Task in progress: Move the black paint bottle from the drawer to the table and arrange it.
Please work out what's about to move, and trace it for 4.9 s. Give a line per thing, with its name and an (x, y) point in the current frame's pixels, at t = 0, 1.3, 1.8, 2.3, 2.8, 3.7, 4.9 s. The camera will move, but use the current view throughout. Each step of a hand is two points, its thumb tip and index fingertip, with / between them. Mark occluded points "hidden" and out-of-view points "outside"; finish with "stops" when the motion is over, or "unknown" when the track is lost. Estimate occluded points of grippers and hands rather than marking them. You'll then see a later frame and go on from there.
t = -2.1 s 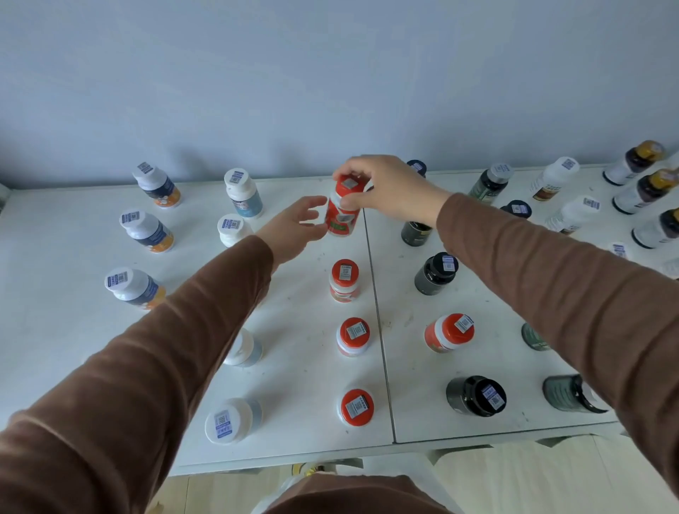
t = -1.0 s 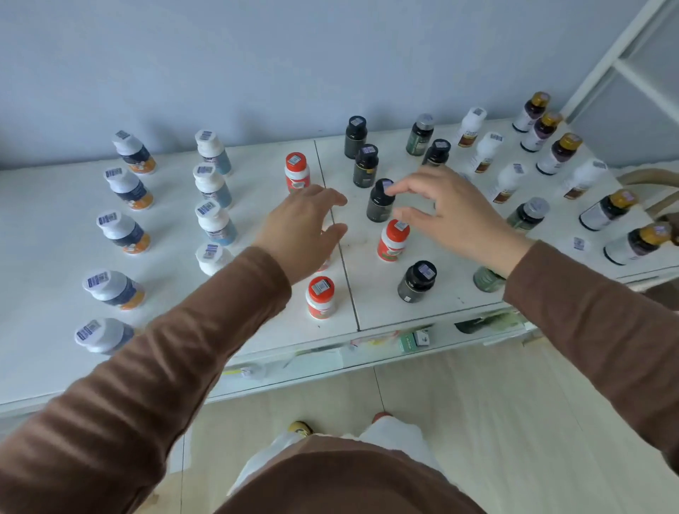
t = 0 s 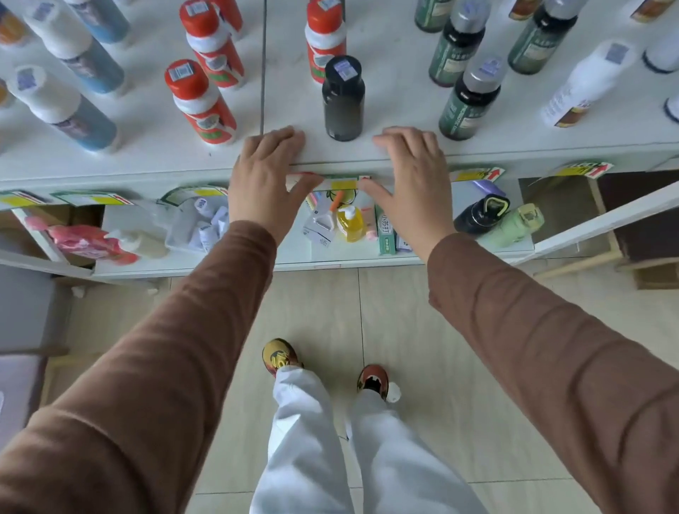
red bottle with red cap: (326, 37) (326, 37) (326, 37) (326, 37) (326, 37) outside outside
black bottle with black cap: (344, 98) (344, 98) (343, 72) (342, 83) (343, 102) stops
left hand: (318, 173)/(300, 138) (300, 144)/(301, 117) (310, 46)/(334, 81) (314, 87)/(324, 86) (289, 30)/(297, 16) outside outside
right hand: (360, 181)/(378, 147) (370, 106)/(347, 27) outside/(348, 37) (339, 57)/(324, 22) outside outside outside

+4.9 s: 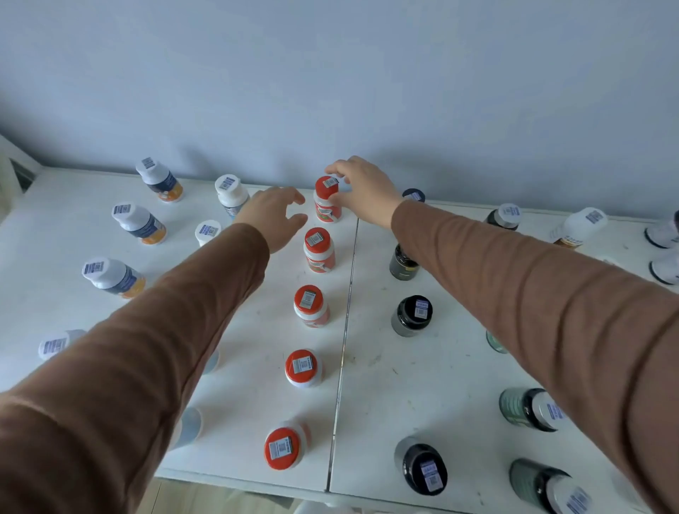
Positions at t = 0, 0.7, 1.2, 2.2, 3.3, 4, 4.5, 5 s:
black bottle with black cap: (412, 315) (410, 317) (428, 324) (418, 384) stops
black bottle with black cap: (404, 263) (404, 263) (404, 263) (404, 263) (421, 253) (411, 320) stops
black bottle with black cap: (413, 197) (413, 197) (413, 197) (413, 197) (413, 197) (413, 197) (406, 214) (414, 202)
left hand: (303, 214)/(300, 201) (380, 320)/(383, 299) (406, 317)/(443, 358) (399, 348)/(401, 322) (400, 250)/(425, 270) (394, 294)/(396, 282) (385, 238)/(380, 224) (399, 193)/(425, 222)
right hand: (332, 196)/(329, 173) (418, 323)/(404, 292) (449, 292)/(450, 310) (416, 384)/(413, 340) (432, 218)/(446, 240) (412, 333)/(403, 299) (421, 214)/(404, 191) (421, 164)/(437, 184)

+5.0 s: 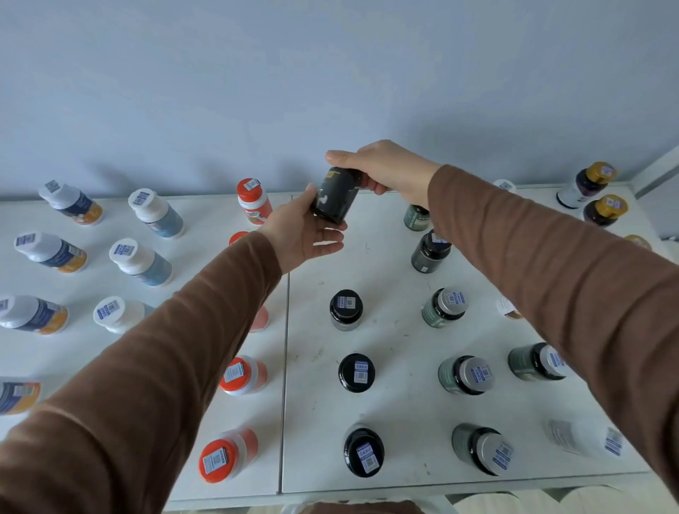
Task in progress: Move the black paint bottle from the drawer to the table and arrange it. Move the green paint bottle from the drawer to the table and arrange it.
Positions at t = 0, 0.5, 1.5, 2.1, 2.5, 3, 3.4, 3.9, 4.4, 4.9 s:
black bottle with black cap: (336, 194) (341, 227) (338, 250) stops
green bottle with silver cap: (482, 448) (482, 448) (482, 448) (482, 448) (482, 448) (482, 448) (482, 448) (477, 443) (489, 429) (486, 443)
left hand: (315, 187)/(346, 212) (325, 233)/(335, 221) (360, 365)/(361, 331) outside/(446, 468) (481, 506)/(439, 451) (478, 494)/(437, 450) (471, 495)/(439, 447) (448, 457)/(451, 429) (474, 454)/(475, 442) (462, 438)/(464, 410)
right hand: (327, 156)/(350, 174) (339, 226)/(339, 207) (424, 357)/(419, 323) (528, 513)/(529, 480) (510, 493)/(513, 457) (509, 483)/(511, 456) (514, 493)/(512, 460) (490, 464)/(475, 432) (509, 430)/(495, 413) (498, 470)/(480, 420)

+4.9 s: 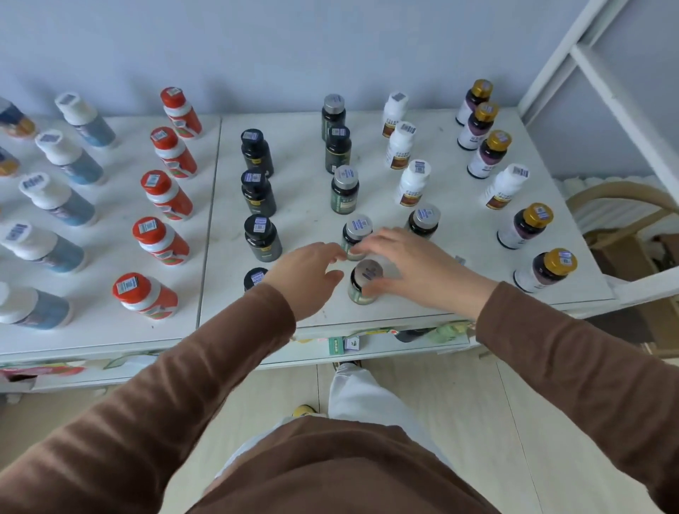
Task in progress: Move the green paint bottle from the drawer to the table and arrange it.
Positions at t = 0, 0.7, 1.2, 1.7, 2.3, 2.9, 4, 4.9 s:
black bottle with black cap: (337, 148) (337, 148) (337, 148) (337, 148) (337, 148) (337, 148) (339, 150) (315, 100)
green bottle with silver cap: (356, 234) (358, 189) (358, 193) (358, 230) stops
green bottle with silver cap: (344, 189) (344, 189) (344, 189) (344, 189) (342, 164) (347, 159) (345, 190) (345, 190)
left hand: (338, 267)/(344, 252) (336, 180)/(355, 212) (342, 195)/(354, 196) (318, 195)/(324, 187) (325, 153)/(331, 169) (335, 160)/(340, 159) (311, 150)/(310, 144) (300, 107)/(304, 99)
right hand: (361, 283)/(352, 251) (365, 156)/(360, 172) (363, 184)/(352, 158) (355, 231)/(342, 208) (347, 135)/(347, 143) (355, 141)/(345, 126) (344, 143)/(328, 131) (313, 82)/(310, 69)

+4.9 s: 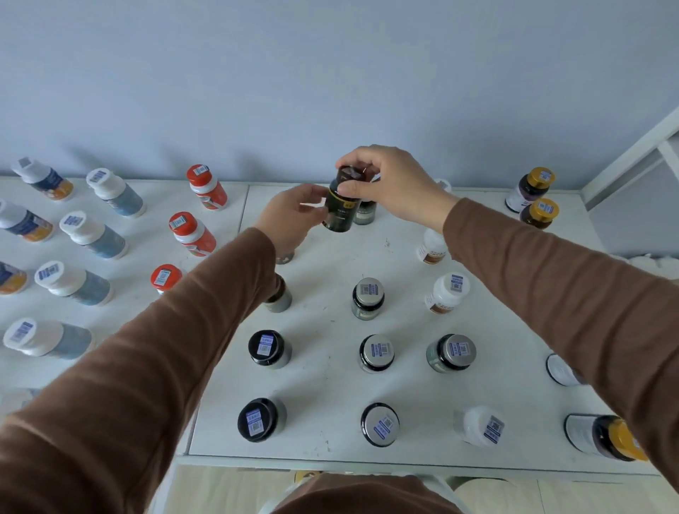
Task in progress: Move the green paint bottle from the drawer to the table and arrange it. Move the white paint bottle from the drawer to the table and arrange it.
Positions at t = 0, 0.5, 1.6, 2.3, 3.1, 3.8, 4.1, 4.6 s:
black bottle with black cap: (343, 199) (284, 193) (278, 196) stops
green bottle with silver cap: (365, 213) (365, 213) (365, 200) (371, 210) (365, 245) stops
left hand: (325, 208)/(331, 197) (254, 202)/(253, 192) (331, 209)/(334, 204) (360, 204)/(372, 209) (346, 259)/(345, 241) (452, 502)/(459, 466) (464, 504)/(448, 447) (471, 479)/(445, 442)
right hand: (340, 189)/(339, 172) (275, 191)/(278, 176) (371, 197)/(363, 182) (372, 185)/(368, 181) (372, 247)/(370, 213) (562, 465)/(549, 443) (522, 496)/(524, 453) (509, 475)/(516, 446)

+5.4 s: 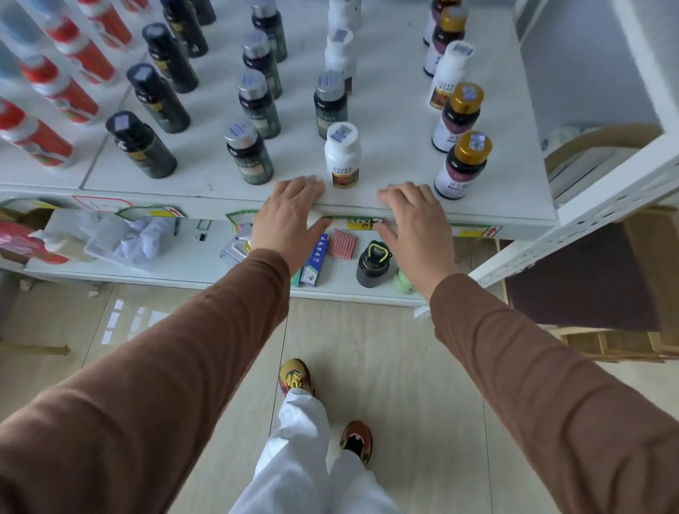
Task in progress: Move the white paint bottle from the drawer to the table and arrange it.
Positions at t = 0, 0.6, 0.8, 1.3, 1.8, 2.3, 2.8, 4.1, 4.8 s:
green bottle with silver cap: (330, 101) (330, 101) (330, 101) (330, 101) (330, 101) (333, 49) (337, 20) outside outside
white bottle with brown label: (343, 155) (344, 152) (349, 127) (343, 135) (346, 157) stops
white bottle with brown label: (339, 53) (339, 53) (339, 53) (339, 53) (339, 53) (339, 53) (339, 53) (339, 53) outside
left hand: (330, 217)/(320, 183) (321, 153)/(332, 144) (318, 109)/(339, 130) (319, 139)/(331, 120) (300, 94)/(309, 77) (304, 19)/(319, 51) (312, 4)/(329, 19) outside outside
right hand: (378, 225)/(383, 197) (337, 127)/(333, 117) (347, 66)/(350, 97) (332, 127)/(328, 100) (323, 83)/(327, 56) outside/(333, 6) outside outside outside

